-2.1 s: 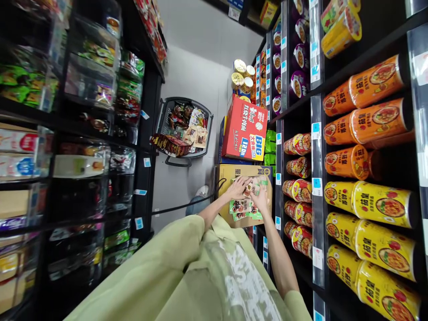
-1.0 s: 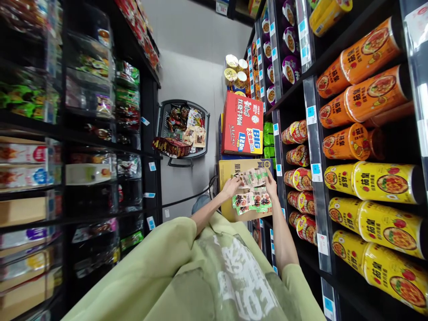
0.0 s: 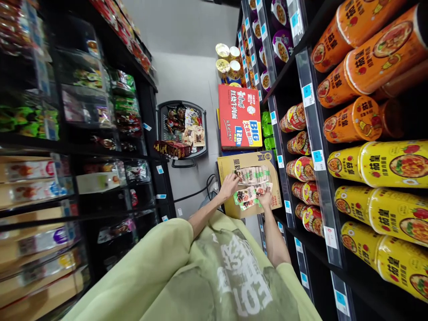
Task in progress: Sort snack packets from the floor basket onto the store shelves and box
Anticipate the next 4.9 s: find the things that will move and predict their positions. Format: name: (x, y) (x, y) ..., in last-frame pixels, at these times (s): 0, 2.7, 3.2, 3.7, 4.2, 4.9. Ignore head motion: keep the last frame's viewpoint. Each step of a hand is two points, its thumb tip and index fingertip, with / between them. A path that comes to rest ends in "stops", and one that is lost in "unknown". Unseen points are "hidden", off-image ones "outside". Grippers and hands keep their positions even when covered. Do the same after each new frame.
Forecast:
bunch of white and green snack packets: (245, 197) (235, 209) (233, 210) (224, 212) (232, 222) (235, 221)
left hand: (236, 183)/(240, 183) (231, 205)/(237, 195) (239, 206)/(239, 197) unknown
right hand: (257, 195)/(265, 188) (241, 207)/(243, 201) (239, 205)/(245, 194) (230, 212)/(227, 203) (237, 216)/(241, 202) (236, 226)/(240, 209)

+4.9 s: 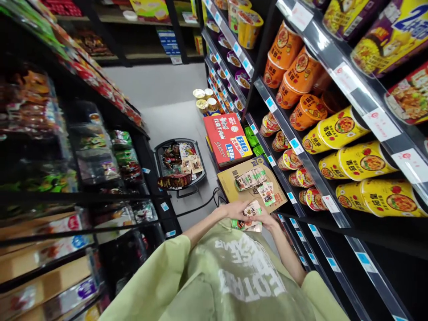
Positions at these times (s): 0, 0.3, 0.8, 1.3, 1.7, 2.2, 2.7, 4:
bunch of white and green snack packets: (247, 217) (246, 223) (244, 215) (240, 210) (241, 214) (243, 183) stops
left hand: (249, 222)/(255, 203) (250, 228)/(259, 212) (247, 218)/(253, 201) (243, 208)/(248, 195) (243, 223)/(252, 202) (241, 192)/(233, 175) (242, 185)/(242, 184) (242, 190)/(244, 188)
right hand: (249, 219)/(249, 207) (249, 223)/(251, 212) (247, 217)/(249, 205) (240, 205)/(242, 195) (241, 218)/(245, 204) (241, 189)/(244, 180) (246, 180)/(248, 171) (244, 181)/(245, 172)

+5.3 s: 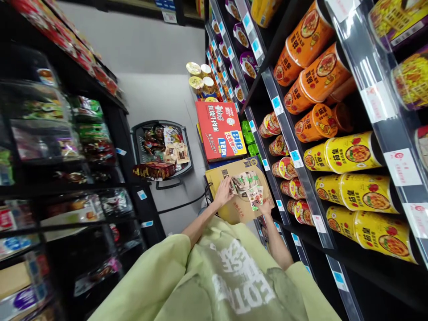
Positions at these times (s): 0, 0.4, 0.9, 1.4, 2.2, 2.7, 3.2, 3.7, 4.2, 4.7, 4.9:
white and green snack packet: (256, 198) (255, 193) (255, 195) (254, 194) (262, 216) (230, 211) (230, 197) (228, 190) (228, 188) hidden hidden
left hand: (237, 194)/(232, 177) (234, 193)/(231, 175) (242, 191)/(234, 172) (239, 192)/(239, 175) (240, 194)/(235, 177) (223, 214)/(224, 196) (227, 202)/(226, 184) (228, 193)/(231, 186) (228, 197)/(231, 188) (228, 198)/(233, 190) (228, 196)/(233, 192)
right hand: (255, 202)/(267, 196) (250, 202)/(262, 196) (250, 203)/(260, 197) (249, 203)/(260, 195) (256, 212)/(256, 208) (221, 213)/(224, 204) unknown

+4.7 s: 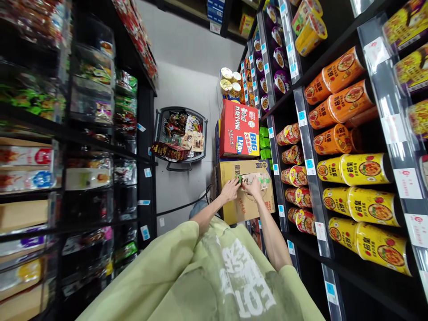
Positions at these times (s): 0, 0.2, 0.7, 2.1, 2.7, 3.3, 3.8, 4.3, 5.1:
green and beige snack display box: (255, 182) (255, 182) (255, 182) (256, 182) (257, 225) outside outside hidden hidden
left hand: (235, 192)/(241, 186) (236, 190)/(241, 187) (233, 191)/(240, 189) (245, 188)/(245, 177) (246, 228)/(237, 214) outside outside unknown

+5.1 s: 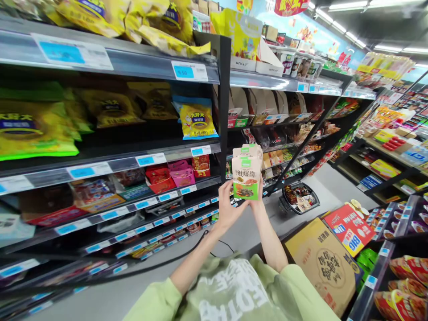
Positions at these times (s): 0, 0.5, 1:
green and beige snack display box: (247, 172) (256, 187) (254, 181)
left hand: (249, 198)/(235, 180) (262, 214)/(270, 211) (245, 198)/(237, 180)

